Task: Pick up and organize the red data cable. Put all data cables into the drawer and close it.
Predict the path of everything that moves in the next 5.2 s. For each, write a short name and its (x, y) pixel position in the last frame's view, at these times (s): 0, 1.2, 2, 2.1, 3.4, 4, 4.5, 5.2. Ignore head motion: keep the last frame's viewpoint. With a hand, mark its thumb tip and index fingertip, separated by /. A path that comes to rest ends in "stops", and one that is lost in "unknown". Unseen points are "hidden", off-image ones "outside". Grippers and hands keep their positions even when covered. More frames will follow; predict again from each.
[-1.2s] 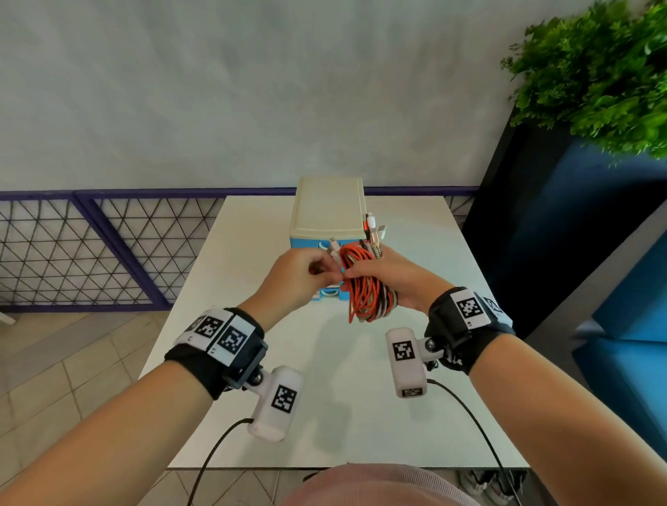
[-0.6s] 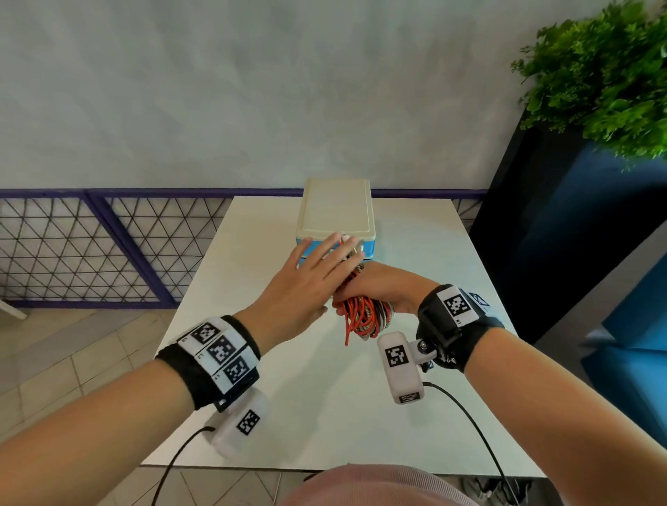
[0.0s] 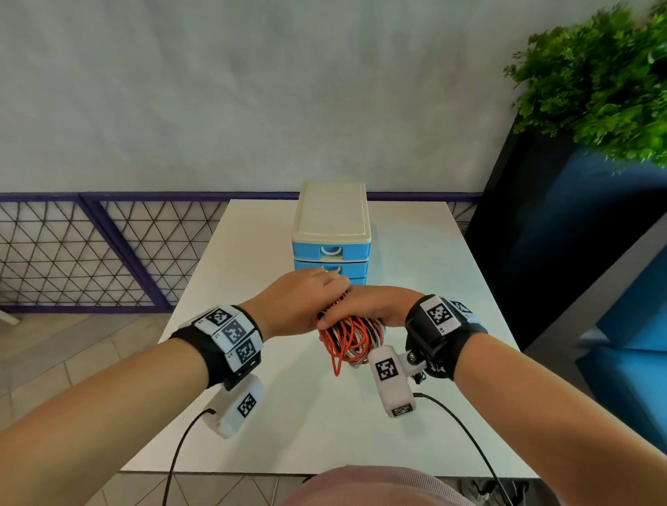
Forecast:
bundle of red, white and black data cables: (349, 334) (332, 295) (318, 272) (316, 269) (317, 251) (313, 251) (323, 258) (329, 263)
blue plastic drawer with white handle: (331, 251) (331, 251) (331, 251) (331, 251) (320, 276) (315, 276) (324, 278) (331, 280)
left hand: (335, 316)/(339, 299) (322, 315)/(334, 298) (282, 251)/(311, 233) (290, 249)/(311, 239) (310, 271)/(309, 248) (313, 253)/(310, 238) (320, 283)/(316, 241) (308, 287)/(313, 236)
right hand: (316, 328)/(318, 329) (343, 301)/(342, 283) (345, 271)/(338, 261) (340, 270)/(335, 261) (341, 258)/(347, 260) (326, 266)/(334, 268) (333, 275)/(332, 257) (344, 277)/(324, 266)

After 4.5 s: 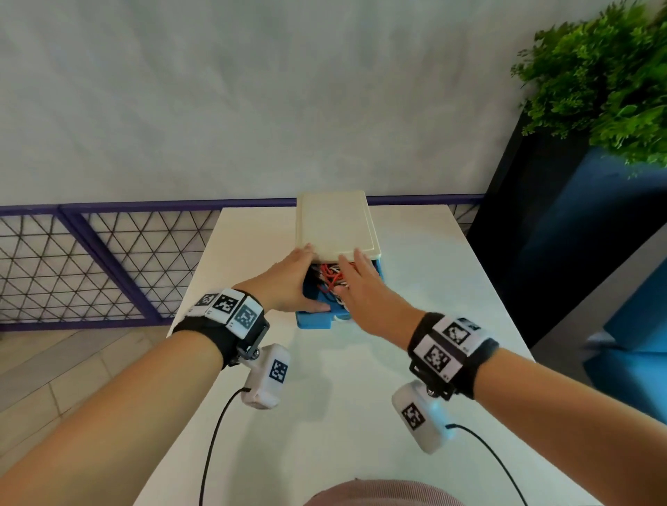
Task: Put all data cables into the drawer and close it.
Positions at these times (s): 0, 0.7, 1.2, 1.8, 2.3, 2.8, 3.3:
blue plastic drawer with white handle: (333, 300) (341, 303) (341, 303) (341, 303) (341, 303) (339, 301) (338, 278)
left hand: (329, 307)/(322, 259) (316, 311)/(318, 253) (308, 304)/(320, 252) (308, 307)/(315, 247) (317, 303)/(316, 249) (317, 322)/(325, 257) (313, 272)/(319, 254)
right hand: (343, 298)/(340, 275) (355, 300)/(333, 288) (344, 294)/(321, 292) (368, 299)/(371, 295) (360, 273)/(347, 266) (342, 290)/(322, 282) (348, 260)/(347, 253)

